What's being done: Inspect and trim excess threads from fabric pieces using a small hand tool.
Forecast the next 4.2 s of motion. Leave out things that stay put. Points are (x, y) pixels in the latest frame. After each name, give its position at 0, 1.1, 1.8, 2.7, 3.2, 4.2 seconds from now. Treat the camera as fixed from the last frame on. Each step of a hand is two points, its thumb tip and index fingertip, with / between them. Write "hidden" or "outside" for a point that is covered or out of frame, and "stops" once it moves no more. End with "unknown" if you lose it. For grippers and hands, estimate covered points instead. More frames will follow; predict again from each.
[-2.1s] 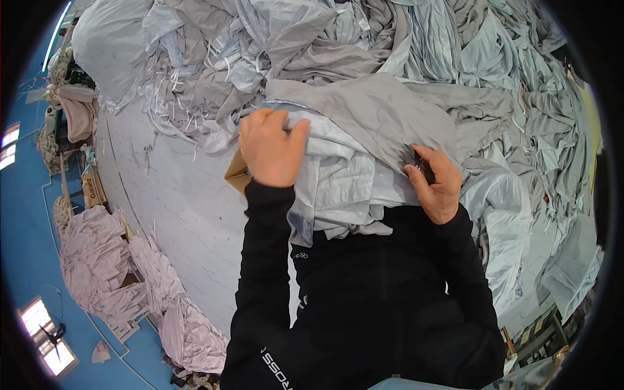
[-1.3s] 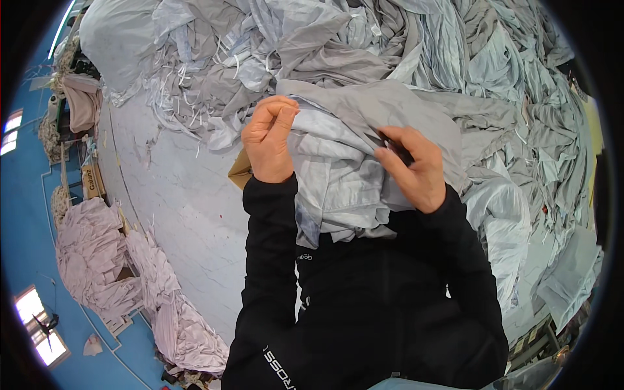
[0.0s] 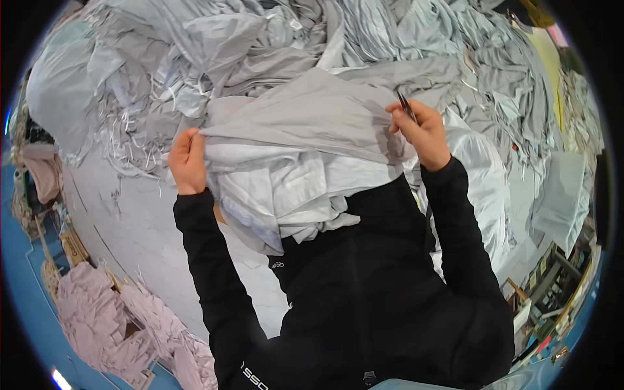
small black thread snips: (408, 110) (395, 195) (356, 148) (447, 104) (442, 123) (405, 107)
grey fabric with blue patterned lining: (312, 119) (341, 126) (348, 108) (351, 104) (346, 107) (310, 100)
left hand: (200, 131)/(203, 130) (325, 168)/(318, 161) (313, 133)/(317, 125) (260, 131)/(272, 106) (214, 137)/(220, 122) (213, 129)/(217, 133)
right hand: (393, 113)/(385, 110) (394, 189)/(390, 178) (357, 157)/(358, 133) (434, 113)/(431, 104) (429, 132)/(426, 127) (392, 115)/(392, 116)

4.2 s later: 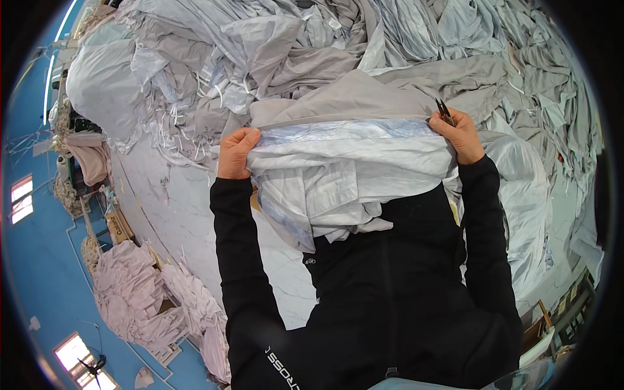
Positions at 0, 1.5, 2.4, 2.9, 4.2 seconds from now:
small black thread snips: (445, 113) (433, 142) (426, 146) (449, 131) hidden
grey fabric with blue patterned lining: (346, 105) (386, 107) (386, 107) (407, 101) (286, 68)
left hand: (255, 131)/(259, 134) (405, 157)/(410, 143) (263, 170)/(241, 150) (410, 126)/(408, 121) (78, 191)/(68, 177)
right hand: (431, 121)/(432, 122) (422, 144)/(413, 137) (413, 148)/(405, 141) (433, 132)/(438, 117) unknown

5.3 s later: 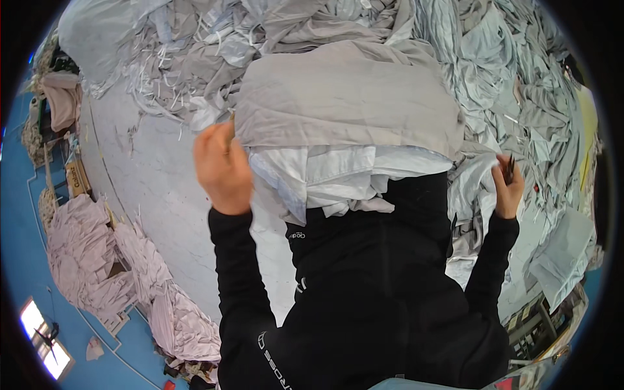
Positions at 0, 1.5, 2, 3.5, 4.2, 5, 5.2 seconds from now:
small black thread snips: (509, 172) (365, 137) (371, 135) (463, 166) (508, 193) (457, 148) (456, 147)
grey fabric with blue patterned lining: (346, 102) (350, 100) (326, 98) (397, 102) (424, 115) (411, 101) (411, 102)
left hand: (244, 146)/(232, 125) (345, 139)/(340, 138) (345, 144)/(341, 142) (419, 144)/(426, 138) (463, 171)/(470, 168) (455, 130)/(446, 134) (458, 133)/(449, 136)
right hand: (489, 169)/(495, 155) (372, 146)/(370, 127) (378, 140)/(375, 125) (452, 154)/(454, 154) (496, 188)/(493, 191) (454, 155)/(464, 146) (454, 154)/(462, 147)

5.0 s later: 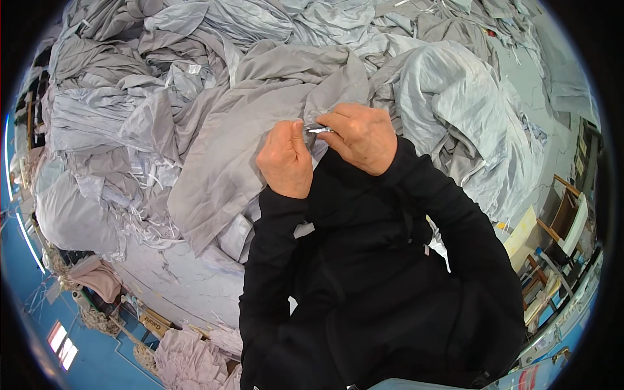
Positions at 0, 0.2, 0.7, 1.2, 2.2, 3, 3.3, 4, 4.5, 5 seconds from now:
small black thread snips: (321, 129) (321, 128) (356, 113) (326, 135) (310, 72) (310, 80) (309, 92) (353, 113) (372, 102) (387, 91)
grey fabric with blue patterned lining: (258, 132) (259, 132) (258, 144) (244, 162) (216, 177) (219, 179) (217, 178) (228, 184) (225, 193) (221, 208)
left hand: (298, 120)/(296, 132) (302, 120)/(299, 131) (146, 263)/(156, 262) (219, 241)/(184, 230) (193, 251)/(198, 257) (202, 248)/(194, 243) (218, 245)/(204, 242) (218, 260)/(216, 263) (216, 266)/(208, 263) (216, 270)/(213, 272)
right hand: (327, 136)/(325, 119) (327, 135)/(326, 121) (351, 121)/(349, 106) (327, 141)/(311, 126) (298, 87)/(311, 85) (307, 85)/(301, 80) (306, 98)/(297, 92) (343, 110)/(333, 106) (363, 97)/(355, 96) (377, 85)/(378, 86)

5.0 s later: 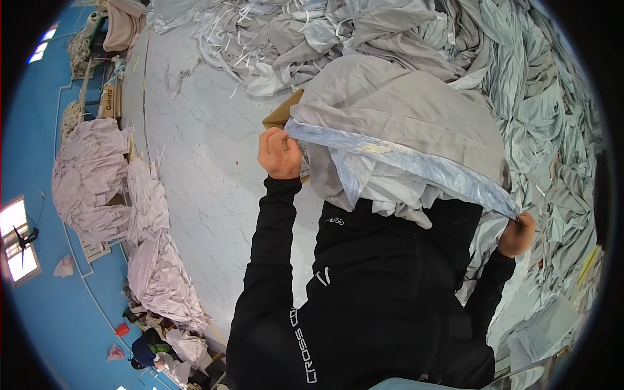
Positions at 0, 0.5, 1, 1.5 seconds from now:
small black thread snips: (517, 222) (504, 226) (499, 221) (497, 215)
grey fabric with blue patterned lining: (400, 122) (428, 131) (468, 143) (466, 147)
left hand: (284, 134)/(286, 132) (329, 136)/(328, 127) (441, 179)/(459, 173) (434, 168)/(446, 172)
right hand: (516, 214)/(519, 216) (504, 218)/(510, 215) (497, 212)/(508, 210) (493, 206)/(502, 206)

